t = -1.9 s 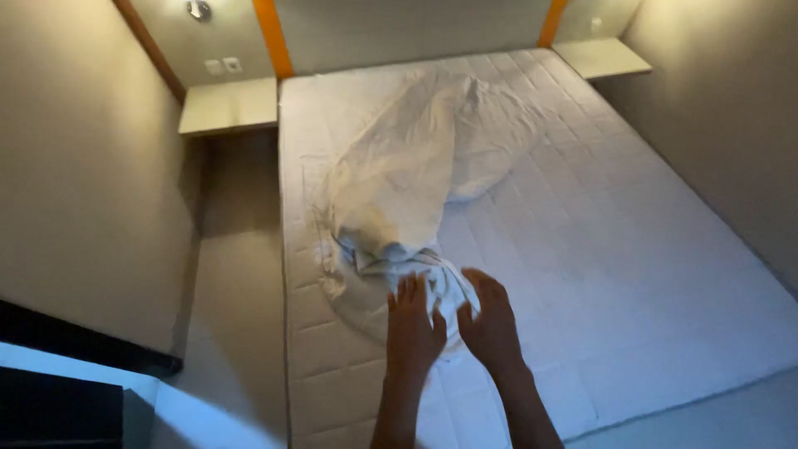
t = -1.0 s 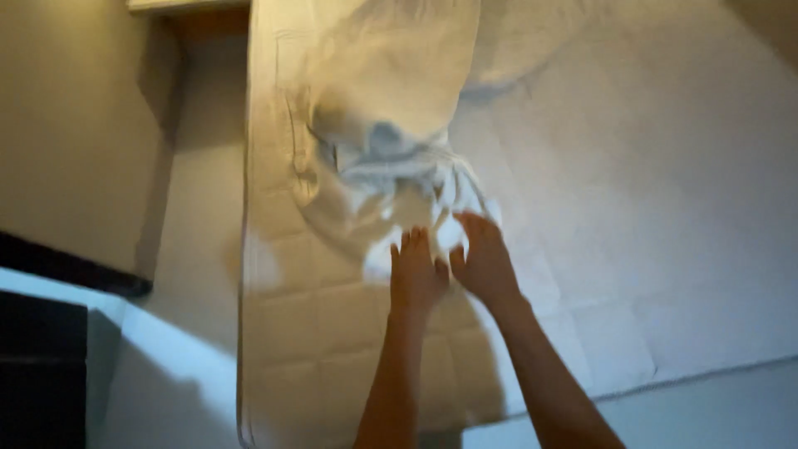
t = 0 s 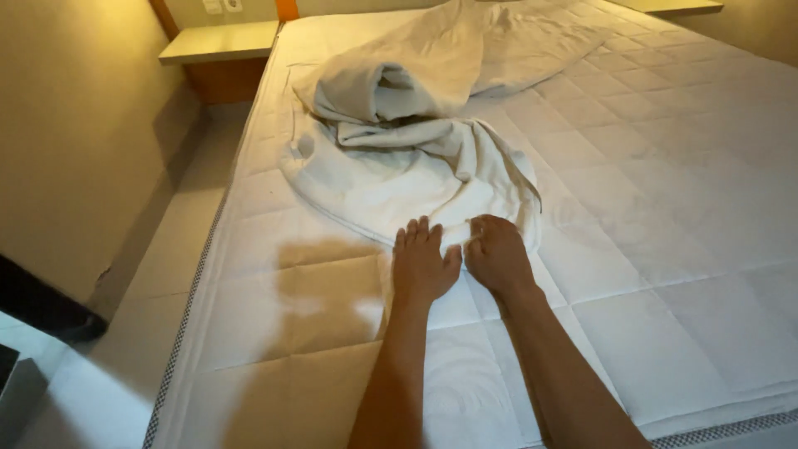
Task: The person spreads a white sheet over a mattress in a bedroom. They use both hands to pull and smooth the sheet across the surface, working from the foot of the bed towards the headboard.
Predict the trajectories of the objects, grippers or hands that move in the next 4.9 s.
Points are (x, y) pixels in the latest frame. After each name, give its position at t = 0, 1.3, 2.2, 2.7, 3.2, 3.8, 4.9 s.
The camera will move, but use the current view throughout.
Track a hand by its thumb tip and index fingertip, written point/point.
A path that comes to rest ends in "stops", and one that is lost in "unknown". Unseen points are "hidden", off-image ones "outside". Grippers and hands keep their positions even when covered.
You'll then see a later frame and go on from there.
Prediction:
white sheet: (411, 110) (421, 102) (423, 96) (394, 114) (404, 109) (413, 108) (412, 125)
left hand: (455, 249)/(437, 225) (438, 275)/(436, 271) (480, 269)/(461, 240) (437, 314)/(432, 303) (416, 323)/(417, 316) (466, 308)/(433, 266) (427, 378)/(438, 344)
right hand: (475, 241)/(474, 238) (458, 276)/(462, 264) (494, 262)/(499, 237) (454, 311)/(461, 299) (476, 311)/(458, 300) (472, 289)/(452, 260) (448, 368)/(459, 350)

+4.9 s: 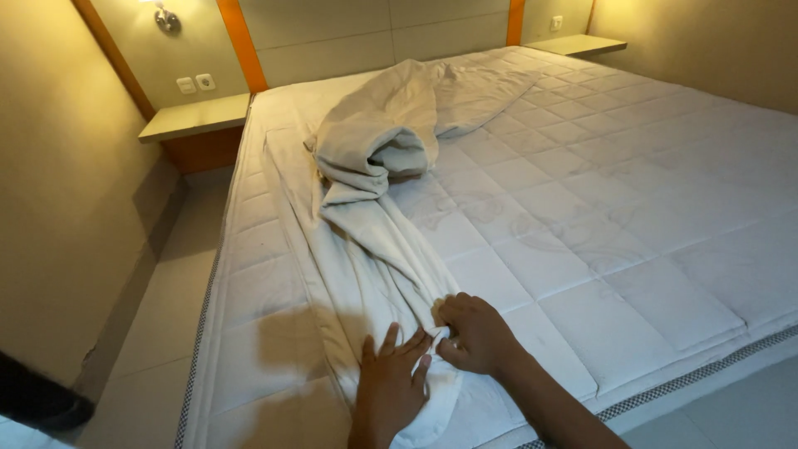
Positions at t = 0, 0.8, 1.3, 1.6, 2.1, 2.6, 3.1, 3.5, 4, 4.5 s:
white sheet: (384, 162) (384, 159) (381, 163) (381, 166) (375, 168) (373, 179) (362, 168) (366, 171) stops
left hand: (426, 359)/(431, 332) (457, 318)/(423, 279) (445, 321)/(437, 301) (439, 339)/(437, 316) (435, 354)/(434, 327) (456, 332)/(423, 291) (440, 323)/(421, 292) (434, 349)/(425, 314) (435, 343)/(426, 318) (426, 343)/(417, 317)
right hand: (442, 345)/(448, 331) (450, 294)/(433, 271) (453, 301)/(441, 285) (453, 312)/(444, 298) (452, 328)/(445, 310) (445, 300)/(432, 275) (442, 289)/(433, 267) (448, 311)/(443, 289) (454, 309)/(437, 273) (446, 310)/(430, 286)

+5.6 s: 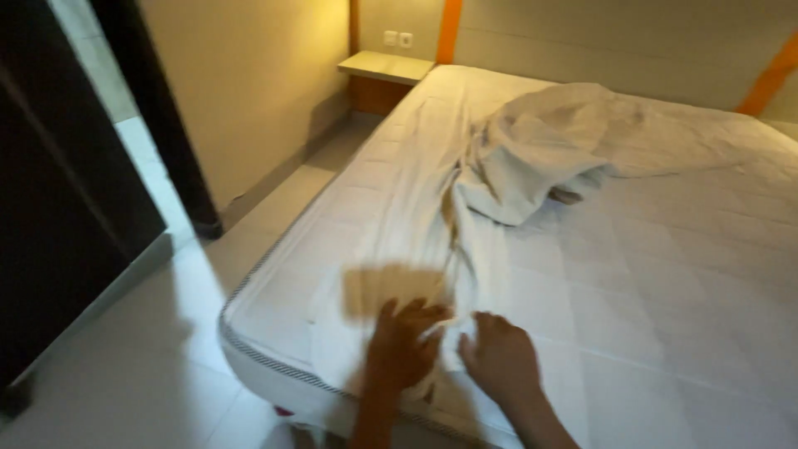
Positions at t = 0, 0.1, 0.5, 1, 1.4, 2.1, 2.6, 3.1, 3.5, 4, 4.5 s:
white sheet: (517, 181) (511, 179) (468, 179) (440, 164) (443, 164) (426, 172) (447, 163) (446, 168) (443, 157) (447, 168) (442, 166)
left hand: (440, 331)/(447, 316) (449, 333)/(455, 318) (398, 301)/(401, 264) (361, 289)/(362, 271) (356, 298)/(352, 275) (329, 286)/(344, 274) (331, 284)/(333, 265) (352, 295)/(346, 267) (343, 288)/(341, 263) (351, 271)/(346, 247) (346, 268)/(347, 245)
right hand: (464, 340)/(480, 323) (474, 340)/(486, 312) (399, 297)/(405, 274) (369, 313)/(384, 294) (357, 322)/(374, 293) (361, 327)/(368, 292) (350, 314)/(359, 284) (357, 311)/(365, 281) (358, 312)/(366, 278) (372, 254)/(379, 242) (358, 256)/(369, 237)

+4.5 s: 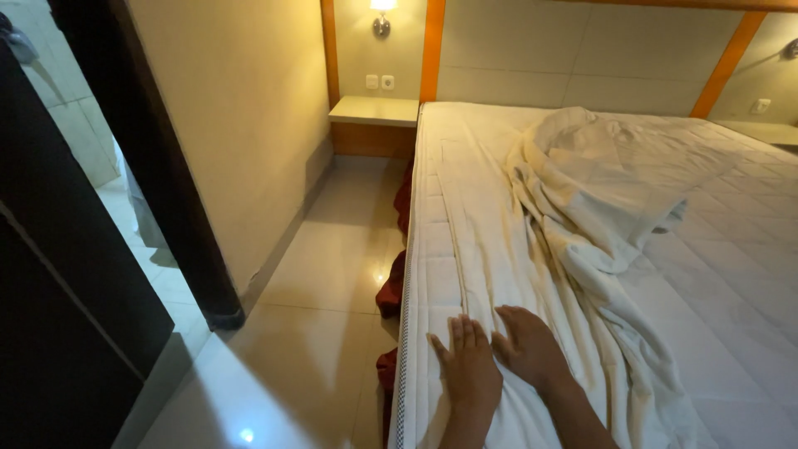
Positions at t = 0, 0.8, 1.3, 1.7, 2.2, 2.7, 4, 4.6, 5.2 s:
white sheet: (583, 224) (583, 221) (596, 218) (583, 225) (587, 226) (570, 229) (604, 235) (590, 237) (590, 229)
left hand: (483, 351)/(471, 321) (484, 358)/(472, 330) (439, 369)/(436, 340) (454, 383)/(428, 358) (439, 395)/(435, 362) (526, 395)/(499, 358) (515, 410)/(494, 372) (513, 426)/(489, 378) (618, 437)/(582, 373)
right hand: (496, 335)/(499, 309) (498, 340)/(490, 318) (457, 339)/(457, 320) (475, 348)/(475, 327) (462, 360)/(472, 322) (528, 357)/(524, 339) (540, 381)/(540, 349) (571, 409)/(572, 382) (636, 377)/(624, 338)

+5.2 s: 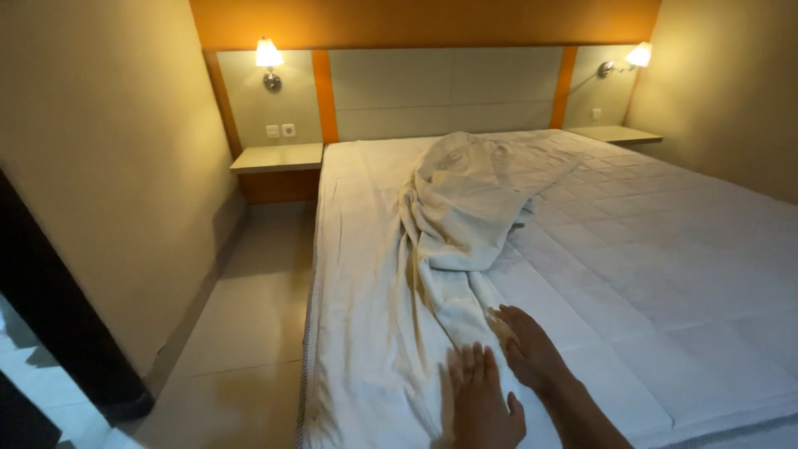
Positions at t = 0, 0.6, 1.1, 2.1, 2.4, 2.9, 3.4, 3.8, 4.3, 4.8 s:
white sheet: (455, 227) (490, 220) (499, 217) (500, 215) (503, 212) (501, 217) (494, 214) (494, 217) (490, 222) (482, 227)
left hand: (502, 394)/(468, 348) (526, 366)/(482, 344) (516, 364)/(497, 346) (509, 375)/(485, 345) (513, 373)/(489, 344) (521, 367)/(484, 344) (515, 362)/(498, 349) (514, 360)/(503, 350) (519, 365)/(504, 353) (509, 366)/(496, 352)
right hand: (512, 341)/(498, 311) (516, 337)/(491, 319) (523, 329)/(502, 310) (511, 333)/(498, 314) (509, 332)/(494, 308) (499, 333)/(487, 307) (499, 330)/(486, 307) (501, 329)/(488, 304) (503, 332)/(491, 304) (501, 335)/(491, 312)

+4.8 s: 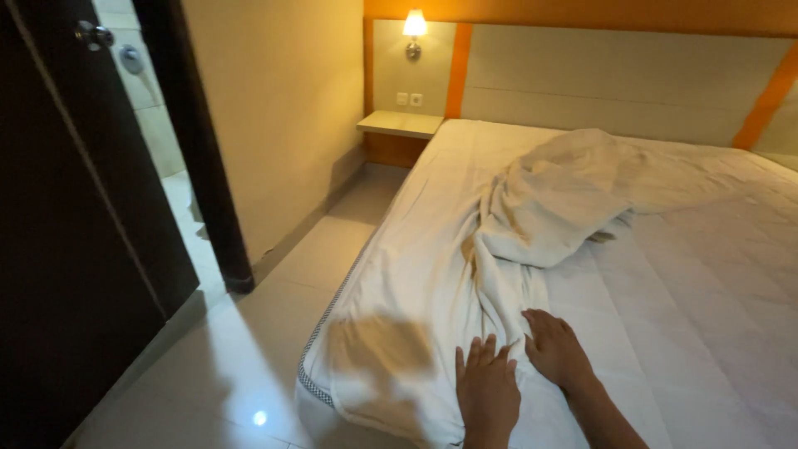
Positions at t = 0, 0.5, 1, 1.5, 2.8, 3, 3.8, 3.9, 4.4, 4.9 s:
white sheet: (536, 222) (537, 221) (540, 211) (540, 219) (558, 230) (557, 230) (551, 227) stops
left hand: (511, 362)/(506, 346) (515, 364)/(504, 347) (517, 363)/(503, 343) (525, 355)/(500, 323) (530, 386)/(520, 361) (530, 386)/(519, 357) (529, 384)/(515, 355) stops
right hand: (528, 338)/(526, 313) (528, 337)/(527, 311) (527, 329)/(527, 304) (523, 336)/(524, 310) (551, 369)/(555, 351) (552, 368)/(558, 347) (554, 372)/(557, 337) stops

